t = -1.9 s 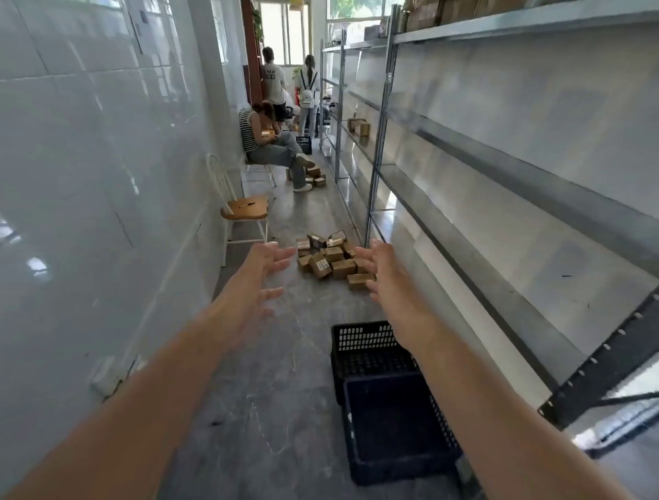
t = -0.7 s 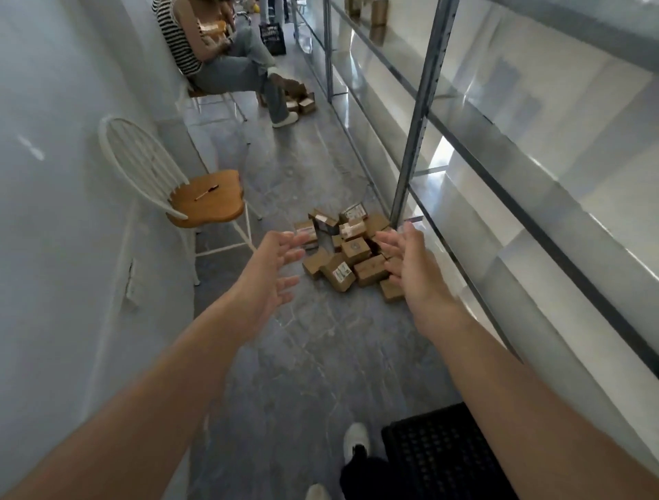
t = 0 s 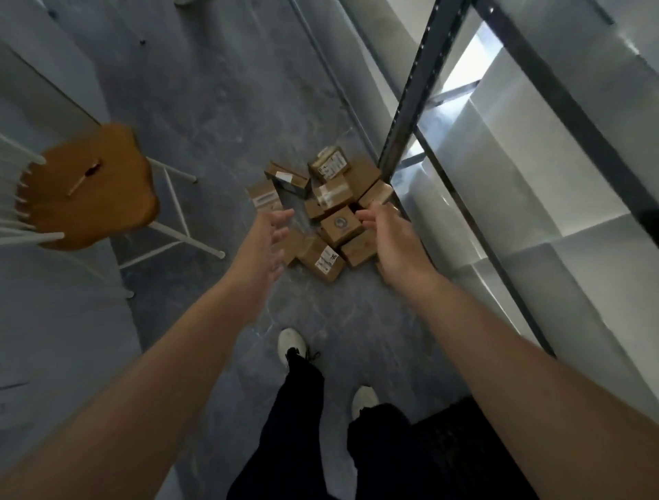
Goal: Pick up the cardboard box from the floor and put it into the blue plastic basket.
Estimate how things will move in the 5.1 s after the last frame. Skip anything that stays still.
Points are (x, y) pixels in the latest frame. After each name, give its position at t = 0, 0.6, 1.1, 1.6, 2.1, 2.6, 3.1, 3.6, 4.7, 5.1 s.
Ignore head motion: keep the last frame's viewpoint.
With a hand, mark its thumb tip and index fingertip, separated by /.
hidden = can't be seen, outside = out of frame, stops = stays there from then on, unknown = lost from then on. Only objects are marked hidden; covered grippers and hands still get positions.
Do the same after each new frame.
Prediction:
taped cardboard box with number on label: (322, 259) (322, 259) (317, 257) (314, 253) (309, 206) (286, 93) outside hidden hidden hidden
left hand: (287, 214)/(297, 208) (293, 223)/(298, 226) (298, 247)/(312, 248) (291, 238)/(308, 241) (277, 181)/(295, 191) (201, 35)/(245, 61) unknown
right hand: (374, 194)/(351, 208) (330, 222)/(322, 232) (319, 239)/(323, 232) (323, 232)/(320, 222) (330, 186)/(322, 200) (314, 55)/(289, 81) unknown

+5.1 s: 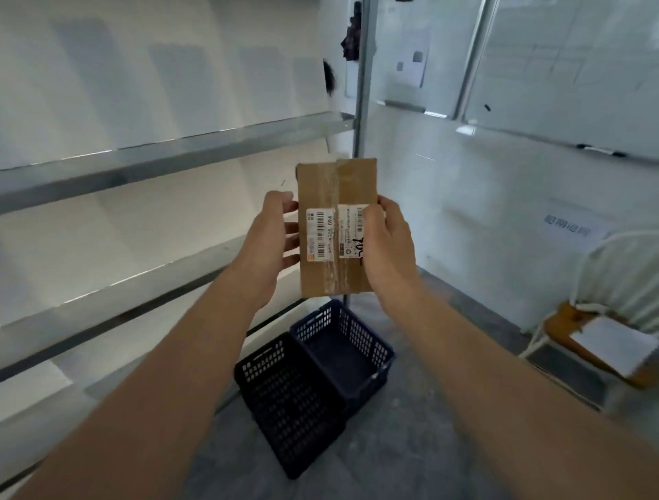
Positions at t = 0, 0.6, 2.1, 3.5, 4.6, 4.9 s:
taped cardboard box with number on label: (337, 227) (387, 226) (327, 316) (322, 330) (355, 301) (355, 301)
left hand: (286, 195)/(311, 207) (355, 214)/(365, 221) (318, 312)/(324, 315) (313, 327)/(319, 325) (319, 199)/(313, 207) (319, 171)/(305, 179)
right hand: (371, 204)/(358, 200) (394, 216)/(384, 220) (331, 304)/(329, 312) (325, 322)/(324, 332) (349, 180)/(326, 188) (344, 150)/(321, 149)

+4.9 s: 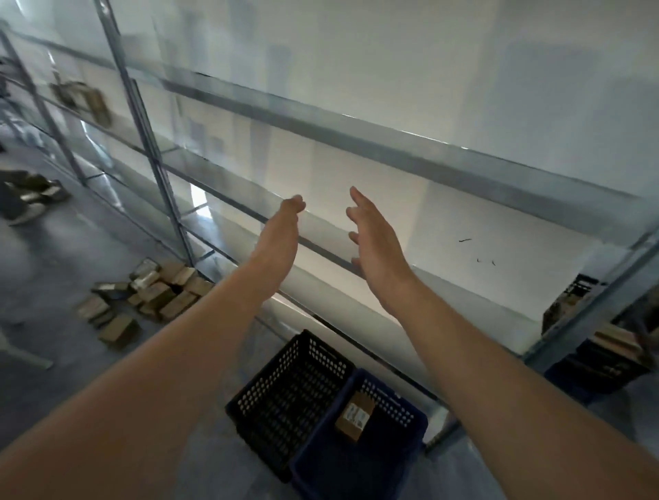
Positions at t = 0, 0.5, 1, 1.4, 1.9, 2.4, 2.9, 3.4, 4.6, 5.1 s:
cardboard box with red-printed tape and large label: (178, 305) (178, 305) (178, 305) (178, 305) (178, 305) (178, 305) (178, 305) (178, 307) (137, 226) (112, 166)
left hand: (293, 197)/(307, 202) (120, 220)/(143, 226) outside/(11, 233) (36, 205)/(56, 214) (64, 201)/(78, 208) (111, 232)/(121, 240) (152, 276)/(158, 283) (169, 287)/(174, 299) (123, 203)/(123, 208) (85, 144)/(81, 151)
right hand: (355, 201)/(348, 181) (194, 212)/(193, 205) (47, 222)/(67, 224) (79, 203)/(91, 210) (90, 201)/(101, 212) (137, 235)/(136, 239) (165, 282)/(158, 282) (177, 295)/(179, 303) (151, 210)/(143, 214) (107, 156)/(102, 162)

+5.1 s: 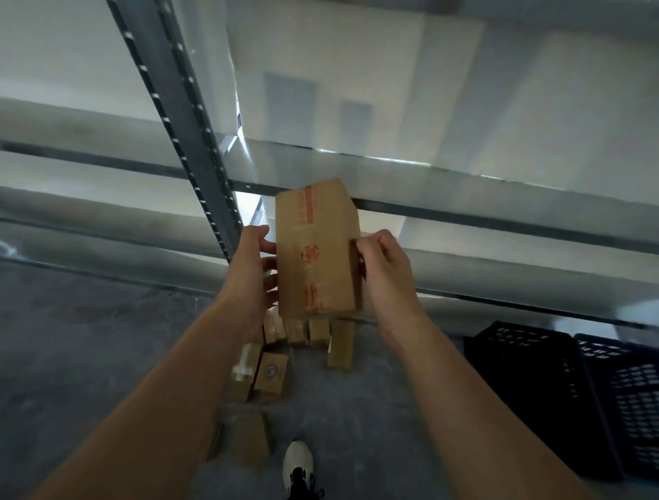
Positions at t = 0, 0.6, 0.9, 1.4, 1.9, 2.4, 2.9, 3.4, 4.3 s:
cardboard box with red-printed tape and large label: (317, 248) (547, 85) outside outside outside outside outside outside (648, 386)
left hand: (269, 229)/(280, 253) (539, 96)/(479, 96) (589, 29)/(600, 75) outside outside outside outside outside (643, 371)/(649, 376)
right hand: (358, 241)/(355, 258) outside outside outside unknown

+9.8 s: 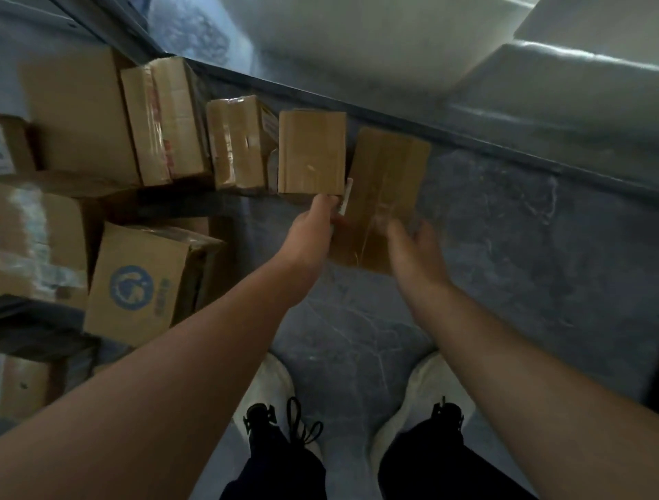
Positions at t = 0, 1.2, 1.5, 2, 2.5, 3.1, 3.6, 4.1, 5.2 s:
long cardboard box with small barcode label: (378, 201) hidden hidden hidden hidden hidden hidden hidden outside

